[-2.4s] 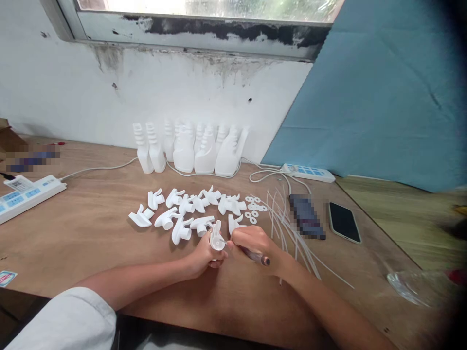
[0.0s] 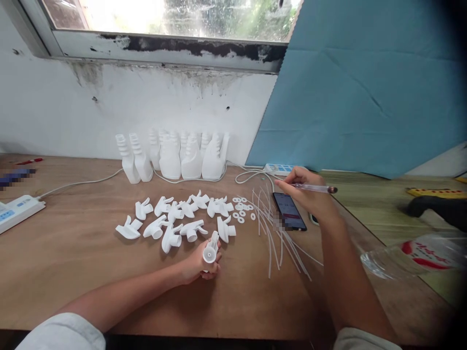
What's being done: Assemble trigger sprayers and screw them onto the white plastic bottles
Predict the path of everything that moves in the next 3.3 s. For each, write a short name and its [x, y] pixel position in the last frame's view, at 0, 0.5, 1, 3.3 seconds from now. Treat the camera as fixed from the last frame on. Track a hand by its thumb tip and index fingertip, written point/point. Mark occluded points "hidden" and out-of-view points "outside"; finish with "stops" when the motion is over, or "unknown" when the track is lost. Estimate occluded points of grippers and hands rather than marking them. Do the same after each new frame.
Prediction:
white trigger sprayer head: [211, 251] [210, 252] [211, 252] [113, 205]
clear-handled screwdriver: [312, 188] [271, 192] [273, 194] [309, 303]
left hand: [221, 273]/[216, 250] [220, 274]/[216, 250] [219, 275]/[217, 250] [126, 206]/[117, 200]
right hand: [275, 180]/[286, 186] [253, 191]/[252, 200] [262, 196]/[261, 202] [325, 294]/[321, 311]

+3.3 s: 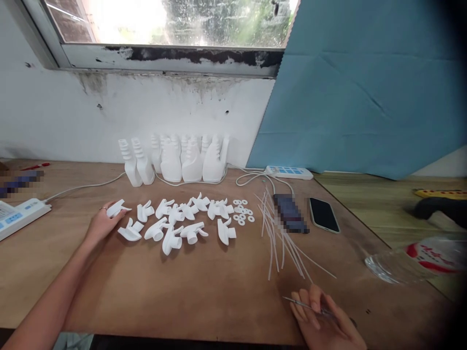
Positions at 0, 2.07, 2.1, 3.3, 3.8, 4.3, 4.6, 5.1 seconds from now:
white trigger sprayer head: [116, 208] [134, 211] stops
clear-handled screwdriver: [309, 307] [318, 313] [318, 313] hidden [293, 303] [291, 299] [296, 310] [290, 300]
left hand: [129, 208]/[119, 203] [133, 202]/[134, 205] stops

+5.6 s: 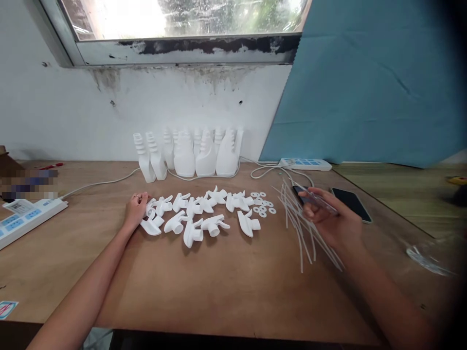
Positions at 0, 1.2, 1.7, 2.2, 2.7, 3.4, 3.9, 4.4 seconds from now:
clear-handled screwdriver: [317, 200] [310, 194] [314, 192] [320, 190] [319, 191] [317, 192] [315, 193] hidden
left hand: [146, 193]/[150, 198] [159, 198]/[161, 197] [159, 200]/[162, 198] [158, 200]/[160, 199] [157, 199]/[157, 199] [153, 204]/[154, 191] unknown
right hand: [324, 197]/[311, 194] [294, 203]/[312, 184] [295, 202]/[310, 185] [302, 201]/[304, 198] [301, 201]/[302, 197] [300, 202]/[300, 198] [299, 203]/[300, 198] [308, 199]/[303, 198]

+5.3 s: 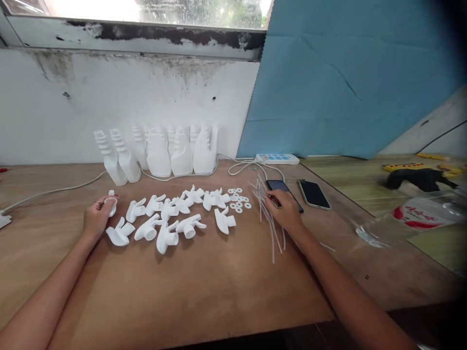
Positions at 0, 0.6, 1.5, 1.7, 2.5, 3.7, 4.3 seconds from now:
white trigger sprayer head: [110, 203] [92, 199] [216, 260] [216, 259] [207, 255] [212, 253] [211, 248]
small white gasket ring: [248, 205] [248, 205] [250, 205] [250, 205] [211, 254] hidden hidden
left hand: [115, 201]/[116, 198] [112, 198]/[103, 196] [224, 269]/[221, 261] [221, 267]/[219, 253] [215, 264]/[215, 247] [214, 263]/[214, 258] [212, 260]/[215, 259]
right hand: [265, 197]/[265, 196] [256, 204]/[250, 202] [253, 204]/[250, 205] [251, 204]/[250, 205] [220, 259]/[209, 259] [220, 257]/[215, 258] [219, 256]/[212, 256]

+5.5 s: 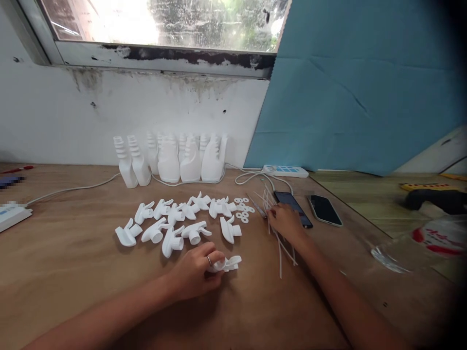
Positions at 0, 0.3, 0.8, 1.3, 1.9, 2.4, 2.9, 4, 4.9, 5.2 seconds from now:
white trigger sprayer head: [227, 263] [223, 263] [223, 263] [217, 265] [217, 264] [211, 267] [212, 267] [222, 263] [222, 263] [218, 255]
translucent dip tube: hidden [272, 221] [258, 181] [239, 198] [240, 201] [227, 204] [222, 202] [225, 210] [221, 210] [213, 196]
left hand: [217, 273]/[223, 265] [217, 274]/[224, 254] [218, 274]/[224, 262] [221, 275]/[222, 263] [222, 274]/[223, 263] [222, 275]/[220, 270] [222, 272]/[216, 270] [221, 272]/[222, 267] [223, 271]/[220, 267] [219, 263]/[219, 249]
right hand: [270, 211]/[272, 216] [273, 212]/[273, 215] [257, 199]/[254, 195] [221, 224]/[232, 237] [223, 226]/[235, 238] [210, 239]/[223, 257] [208, 239]/[220, 258] [316, 203]/[320, 207] [226, 238]/[225, 242] [228, 243]/[223, 243]

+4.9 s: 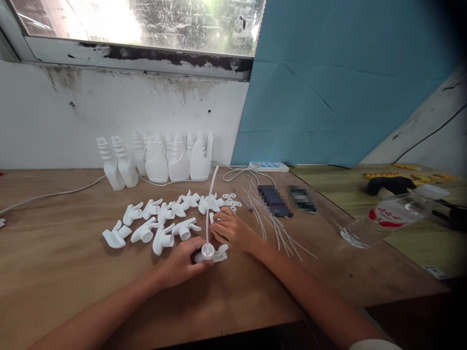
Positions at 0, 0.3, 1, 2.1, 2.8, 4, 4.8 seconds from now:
white trigger sprayer head: [211, 253] [207, 246] [199, 235] [196, 237] [229, 223] [264, 181] [254, 148]
translucent dip tube: [209, 204] [201, 192] [195, 181] [235, 196] [241, 180] [223, 209] [241, 184]
white plastic bottle: [112, 167] [112, 167] [112, 167] [112, 167] hidden [150, 211] [216, 235]
left hand: [212, 260]/[210, 257] [209, 253]/[209, 241] [199, 239]/[196, 226] [201, 249]/[198, 229] unknown
right hand: [214, 230]/[214, 234] [216, 234]/[211, 235] [214, 236]/[207, 232] [213, 237]/[200, 233] [230, 219]/[228, 207] [266, 187]/[246, 188] [254, 158]/[240, 164]

